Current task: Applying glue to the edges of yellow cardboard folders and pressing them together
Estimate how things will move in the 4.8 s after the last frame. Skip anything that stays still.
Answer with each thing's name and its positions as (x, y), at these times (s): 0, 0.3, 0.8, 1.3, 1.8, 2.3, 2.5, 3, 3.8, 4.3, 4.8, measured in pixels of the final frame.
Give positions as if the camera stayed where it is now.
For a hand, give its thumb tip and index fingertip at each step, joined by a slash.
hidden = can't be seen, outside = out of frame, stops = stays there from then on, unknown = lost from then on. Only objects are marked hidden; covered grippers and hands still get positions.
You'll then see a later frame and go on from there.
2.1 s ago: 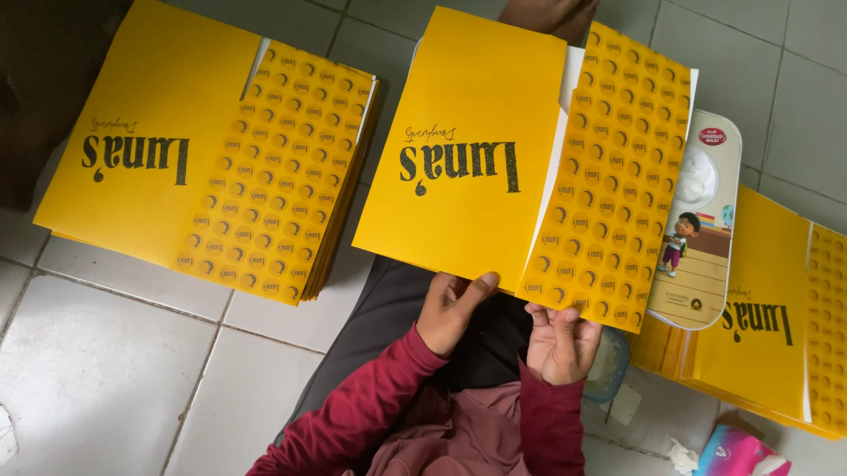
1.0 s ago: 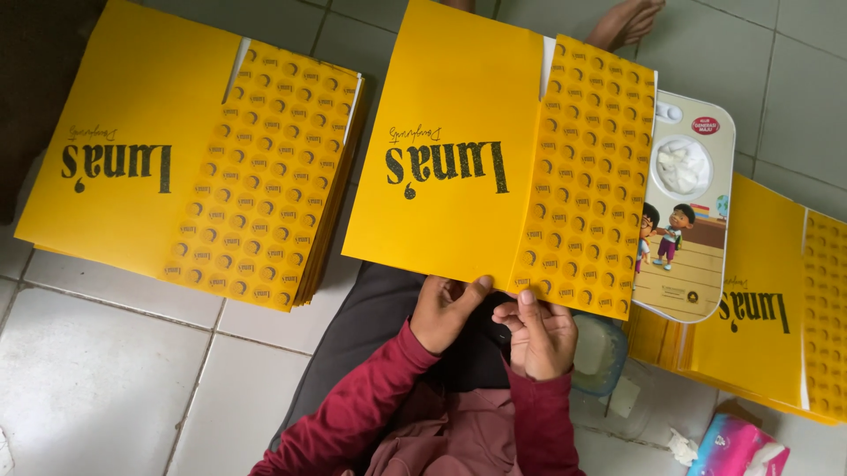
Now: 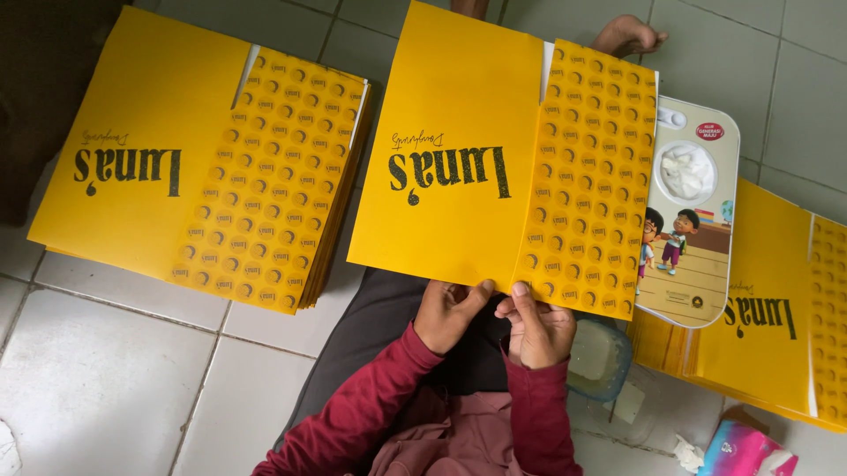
yellow Luna's cardboard folder: (510, 159) (511, 165) (520, 172) (516, 172) (515, 174) (520, 172) (521, 170) (521, 169) (520, 168) stops
left hand: (493, 279)/(498, 269) (500, 285)/(497, 262) (515, 284)/(508, 268) (518, 287)/(504, 260) (511, 253)/(527, 247) (535, 143)/(545, 136) (533, 150)/(544, 141) (537, 158)/(542, 149) (532, 228)/(544, 147) stops
right hand: (516, 283)/(524, 281) (519, 281)/(529, 281) (523, 316)/(518, 313) (546, 279)/(520, 277) (546, 275)/(523, 283) (542, 277)/(520, 279) (535, 279)/(517, 280) (523, 294)/(516, 281) (516, 299)/(515, 282) (514, 300)/(514, 282) (679, 187)/(694, 166)

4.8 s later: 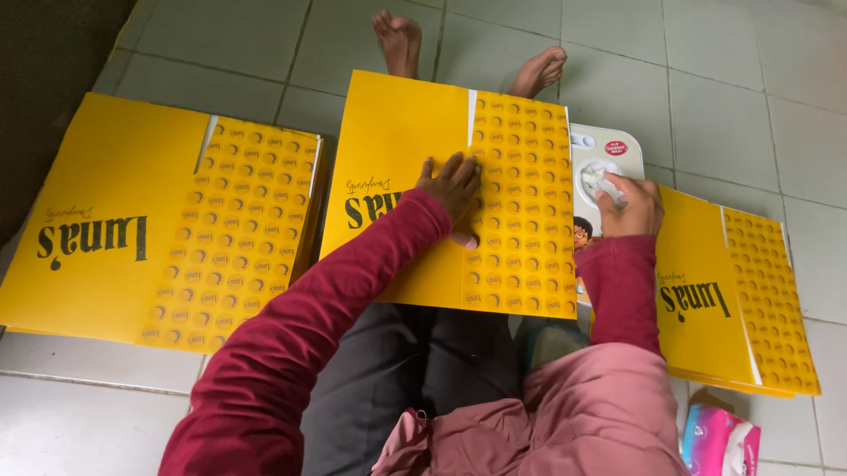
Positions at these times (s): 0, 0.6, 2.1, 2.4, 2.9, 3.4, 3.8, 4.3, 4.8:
small white tissue wad: (605, 184) (479, 263) (474, 195) (476, 171) (474, 188) (479, 196) (473, 193) (476, 199) (468, 176)
left hand: (478, 252)/(480, 173) (481, 250)/(479, 175) (461, 189)/(475, 166) (462, 188)/(473, 165) (459, 186)/(476, 153) (457, 176)/(465, 156) stops
right hand: (598, 196)/(605, 177) (492, 266)/(481, 263) (477, 208)/(470, 200) (479, 194)/(470, 187) (483, 205)/(467, 191) (498, 225)/(478, 210) (489, 214)/(472, 201) (491, 227)/(475, 212) (483, 204)/(467, 190)

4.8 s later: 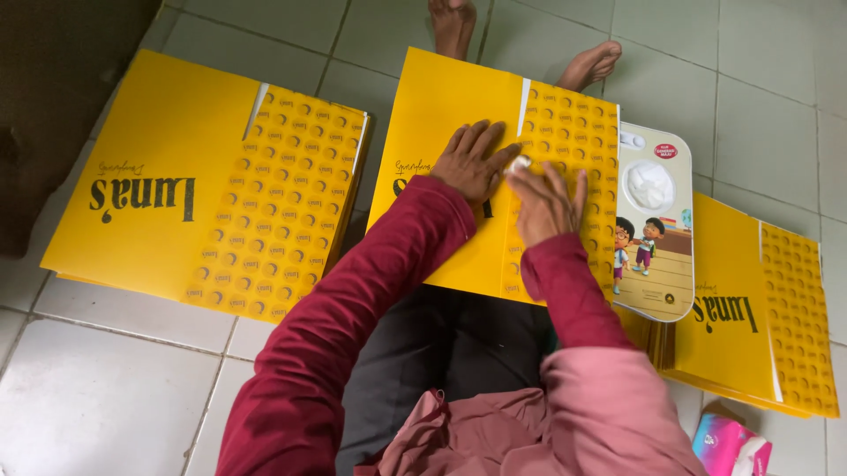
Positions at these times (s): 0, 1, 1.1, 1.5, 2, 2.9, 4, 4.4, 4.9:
yellow Luna's cardboard folder: (499, 176) (491, 148) stops
small white tissue wad: (517, 165) (520, 199) (518, 166) (526, 228) (513, 145) (514, 177) (520, 211) (510, 110) (530, 246)
left hand: (498, 164)/(514, 145) (500, 131)/(504, 106) (499, 131)/(503, 105) (498, 134)/(503, 108) (499, 135)/(502, 107) (497, 136)/(500, 109) (495, 138)/(499, 110) (494, 137)/(494, 104) (494, 138)/(498, 109)
right hand: (527, 195)/(511, 179) (533, 229)/(512, 208) (532, 201)/(509, 177) (534, 255)/(517, 240) (527, 180)/(503, 159) (527, 208)/(509, 191) (540, 239)/(514, 225) (519, 149)/(500, 126) (547, 274)/(524, 259)

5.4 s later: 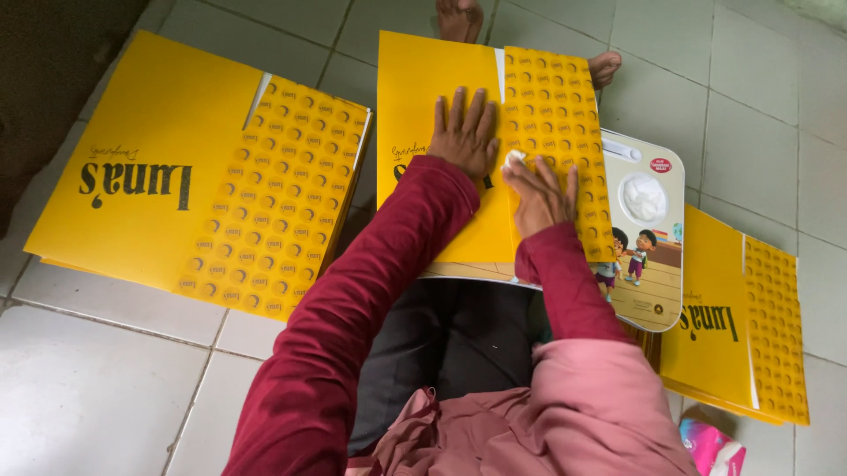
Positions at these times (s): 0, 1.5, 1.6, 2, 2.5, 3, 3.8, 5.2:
small white tissue wad: (513, 160) (512, 100) (513, 99) (520, 227) (515, 168) (518, 116) (514, 152) (513, 105)
right hand: (529, 198)/(504, 172) (515, 144)/(499, 114) (514, 146)/(499, 110) (533, 258)/(515, 235) (528, 201)/(509, 178) (521, 161)/(506, 128) (524, 187)/(505, 162) (516, 148)/(501, 115)

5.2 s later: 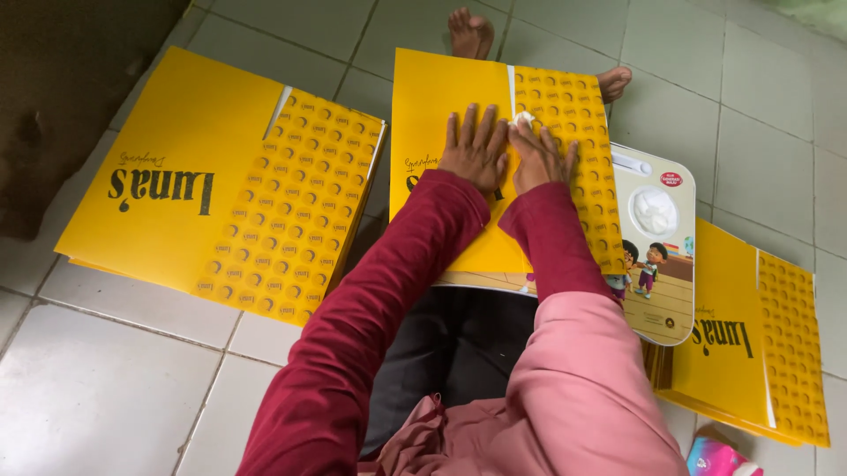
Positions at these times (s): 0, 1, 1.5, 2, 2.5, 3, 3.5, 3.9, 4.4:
yellow Luna's cardboard folder: (503, 164) (503, 163) (504, 168) (501, 168) (480, 191) (476, 195) (392, 181) (249, 177) (266, 181)
small white tissue wad: (523, 120) (525, 153) (531, 216) (517, 137) (655, 210) (651, 201) stops
left hand: (507, 156)/(504, 123) (505, 160)/(502, 126) (505, 243)/(505, 205) (501, 244)/(502, 207) (470, 268)/(476, 231) (376, 236)/(349, 192) (271, 237)/(248, 200) (117, 205)/(99, 179) (133, 183)/(128, 162)
right hand: (526, 161)/(511, 129) (535, 190)/(514, 165) (546, 253)/(522, 226) (526, 170)/(508, 148) (650, 205)/(660, 199) (673, 225)/(689, 215) (508, 255)/(512, 235) (319, 318)/(306, 291) (319, 327)/(304, 303)

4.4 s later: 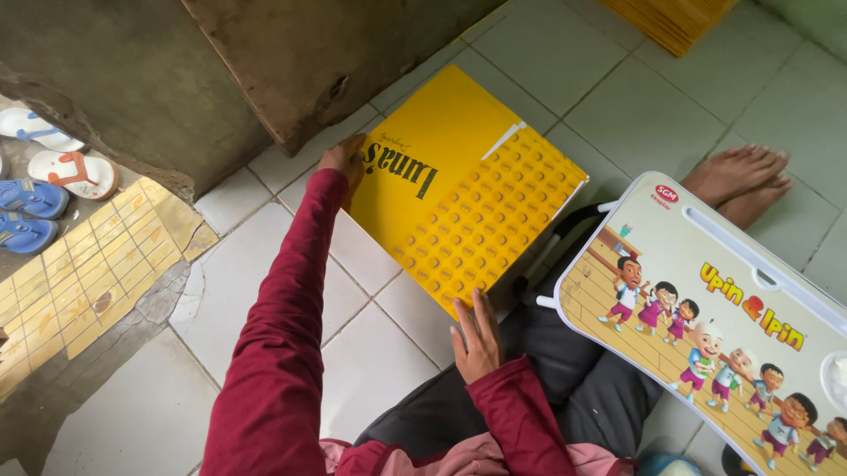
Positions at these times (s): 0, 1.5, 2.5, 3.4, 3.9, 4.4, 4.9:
yellow Luna's cardboard folder: (459, 189) (441, 174) stops
yellow Luna's cardboard folder: hidden outside (685, 295) (695, 295) (706, 297) (706, 304) (719, 301)
left hand: (362, 151)/(365, 135) outside (592, 386)/(597, 387) (598, 375)/(604, 375) (637, 383)/(633, 380) (627, 382)/(628, 377) (638, 381)/(633, 362)
right hand: (454, 325)/(456, 299) outside (668, 435)/(700, 419) (689, 439)/(700, 425) (664, 413)/(667, 408) (668, 401)/(650, 409) outside/(725, 466)

